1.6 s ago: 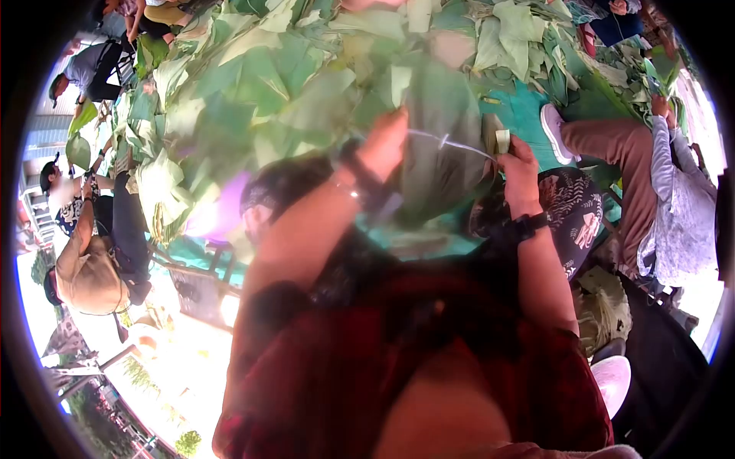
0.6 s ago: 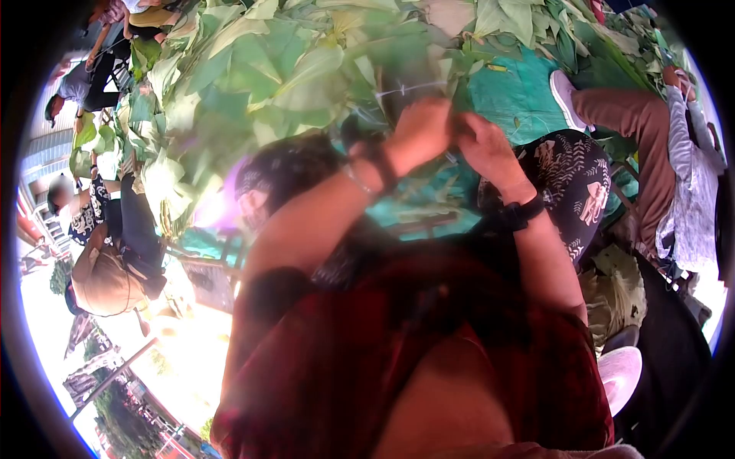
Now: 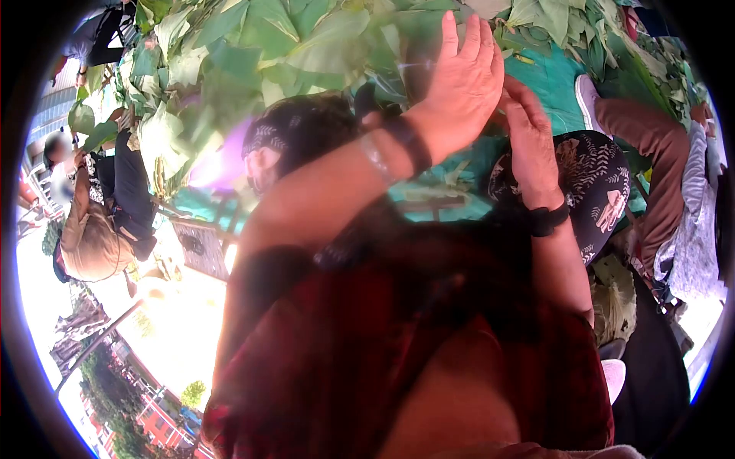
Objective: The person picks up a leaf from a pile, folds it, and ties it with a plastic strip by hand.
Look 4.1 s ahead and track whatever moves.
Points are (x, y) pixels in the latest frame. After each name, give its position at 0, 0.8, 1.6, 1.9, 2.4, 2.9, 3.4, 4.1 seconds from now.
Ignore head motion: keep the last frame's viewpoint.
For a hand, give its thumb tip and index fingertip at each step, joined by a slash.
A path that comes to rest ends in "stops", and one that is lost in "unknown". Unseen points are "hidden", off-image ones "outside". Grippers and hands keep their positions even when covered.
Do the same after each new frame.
left hand: (484, 79)/(493, 47) (484, 113)/(477, 95) (490, 144)/(490, 93) (487, 127)/(486, 89) (481, 105)/(479, 90) (490, 10)/(500, 18) outside/(547, 10) outside/(556, 13)
right hand: (505, 98)/(502, 81) (474, 105)/(481, 84) (477, 100)/(479, 84) (484, 97)/(485, 81) (483, 100)/(481, 77) (527, 89)/(512, 84) (481, 101)/(469, 95) (486, 108)/(468, 104)

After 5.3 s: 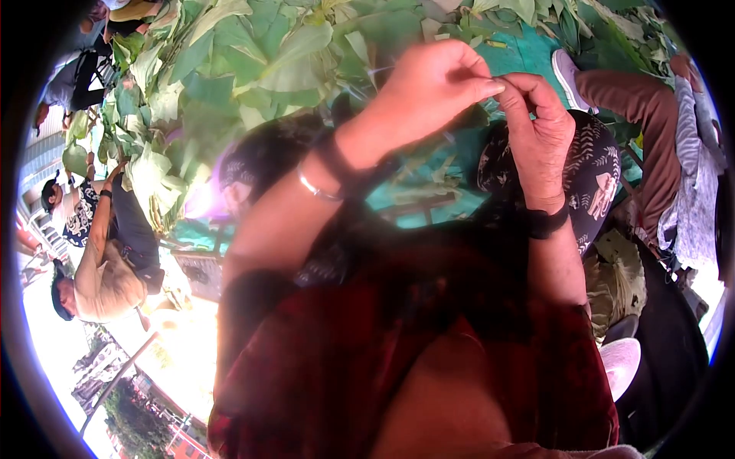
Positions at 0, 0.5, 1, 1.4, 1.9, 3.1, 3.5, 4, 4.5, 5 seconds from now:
left hand: (487, 87)/(485, 82) (494, 84)/(491, 96) (485, 74)/(493, 83) (497, 94)/(489, 94) (488, 79)/(495, 99) (483, 76)/(498, 97) (497, 93)/(493, 98) (485, 77)/(495, 103) (495, 91)/(496, 95) (490, 80)/(494, 106)
right hand: (503, 87)/(502, 82) (496, 89)/(490, 87) (497, 88)/(494, 87) (496, 95)/(498, 88) (497, 93)/(495, 94) (500, 93)/(497, 94) (496, 93)/(495, 94) (500, 94)/(495, 99) stops

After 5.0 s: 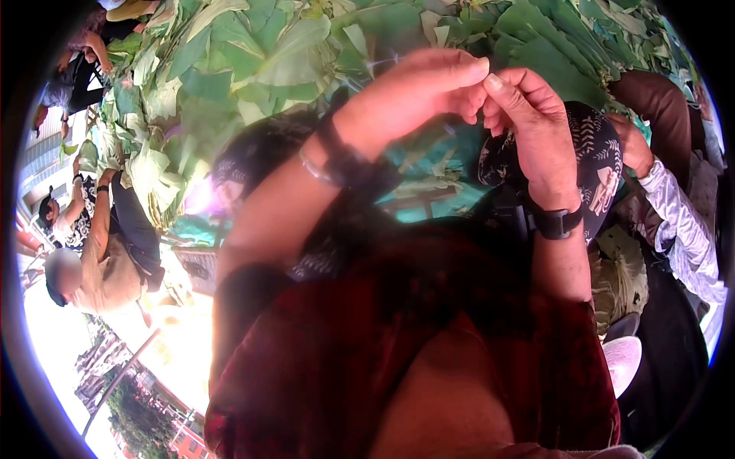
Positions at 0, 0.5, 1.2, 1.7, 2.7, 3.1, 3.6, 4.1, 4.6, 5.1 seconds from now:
stack of folded green lotus leaves: (540, 60) (540, 60) (540, 60) (540, 60) (540, 60) (544, 95) (540, 94) (539, 92) (540, 90) (536, 85)
blue plastic strip: hidden hidden (565, 121) (558, 122) (544, 118) hidden hidden hidden hidden hidden
left hand: (481, 67)/(486, 94) (486, 76)/(490, 87) (471, 50)/(472, 67) (487, 67)/(488, 78) (483, 71)/(482, 75) (488, 73)/(488, 78) (489, 76)/(492, 80) (493, 79)/(497, 83) (497, 80)/(502, 87) (495, 84)/(495, 87)
right hand: (496, 84)/(489, 89) (492, 82)/(486, 87) (586, 143)/(587, 141) (573, 106)/(582, 102) (563, 106)/(571, 99) (559, 129)/(559, 121) (558, 125)/(556, 122) (552, 125)/(553, 117) (549, 123)/(564, 105) (555, 113)/(573, 94)

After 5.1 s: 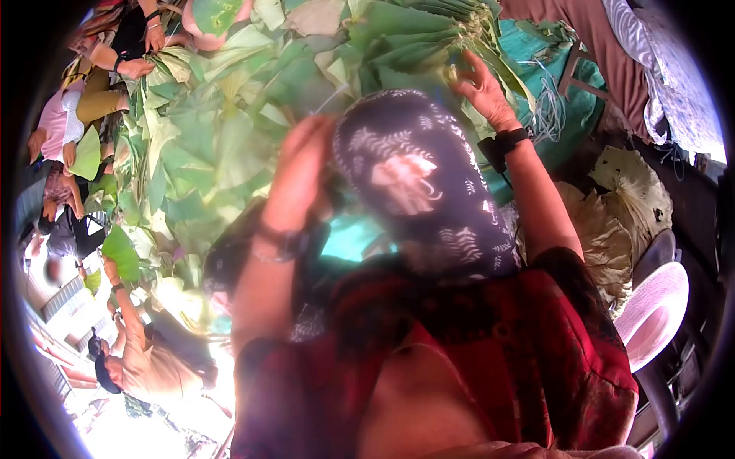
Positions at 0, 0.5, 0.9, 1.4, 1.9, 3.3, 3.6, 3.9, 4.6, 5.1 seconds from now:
stack of folded green lotus leaves: (413, 73) (412, 72) (412, 71) (410, 71) (412, 69) (386, 93) (279, 136) (249, 121) (210, 170) (161, 97)
left hand: (333, 124)/(343, 121) (332, 121)/(344, 121) (335, 124)/(347, 121) (336, 126)/(346, 121) (334, 125)/(346, 124) (389, 79)/(377, 56) (215, 90)/(211, 84) (191, 107)/(186, 105) (218, 132)/(211, 127) (221, 119)/(204, 104)
right hand: (455, 84)/(466, 51) (454, 85)/(464, 47) (452, 79)/(462, 44) (451, 88)/(460, 52) (441, 86)/(451, 52) (437, 31)/(428, 25) (433, 29)/(423, 30) (449, 11)/(443, 14) (231, 75)/(225, 69) (231, 69)/(221, 58)

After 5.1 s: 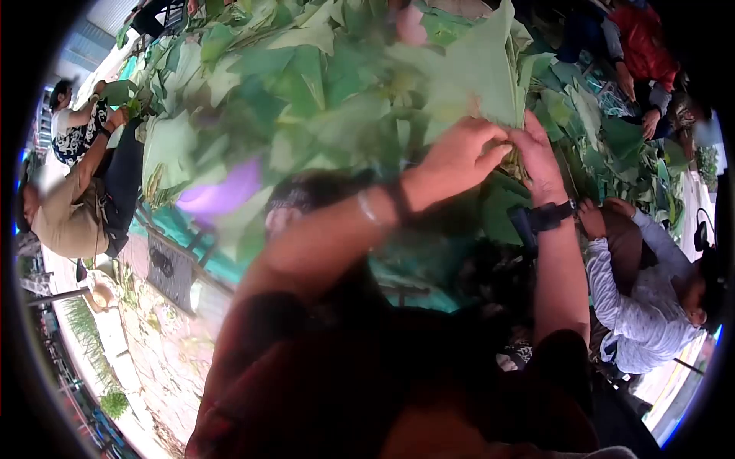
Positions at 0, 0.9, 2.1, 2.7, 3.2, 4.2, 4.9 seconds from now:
stack of folded green lotus leaves: (480, 80) (447, 95) (449, 103) (454, 93) (461, 101) (498, 107) (502, 120)
left hand: (508, 156)/(502, 132) (459, 97)/(455, 99) (439, 97)/(438, 94) (436, 77)/(437, 77) (470, 121)/(474, 114) (480, 113)/(482, 102) (486, 115)/(492, 106)
right hand: (509, 128)/(504, 111) (495, 167)/(492, 133) (500, 169)/(496, 137) (508, 166)/(507, 133) (475, 181)/(479, 140) (547, 137)/(569, 108) (577, 117)/(548, 111)

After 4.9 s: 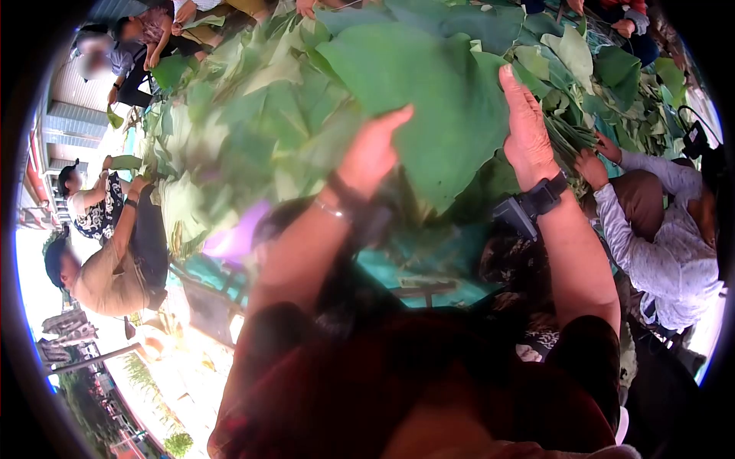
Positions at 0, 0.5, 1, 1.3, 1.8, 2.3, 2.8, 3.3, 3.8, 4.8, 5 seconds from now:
stack of folded green lotus leaves: (431, 106) (431, 105) (435, 100) (428, 101) (434, 108) (434, 109) (440, 101) (433, 90) (451, 108) stops
left hand: (410, 107)/(420, 94) (405, 106)/(417, 94) (416, 112)/(420, 91) (393, 93)/(404, 78) (386, 85)/(396, 76) (411, 112)/(418, 91) (410, 99)/(411, 85) (389, 87)/(389, 81) (417, 98)/(416, 94) stops
right hand: (510, 69)/(484, 75) (518, 65)/(497, 61) (490, 90)/(492, 86) (487, 93)/(485, 85) (484, 99)/(486, 91) (484, 101)/(484, 94) (491, 80)/(494, 79) (605, 216)/(597, 202) (527, 287)/(533, 286) (543, 262)/(543, 263) (557, 260)/(557, 260)

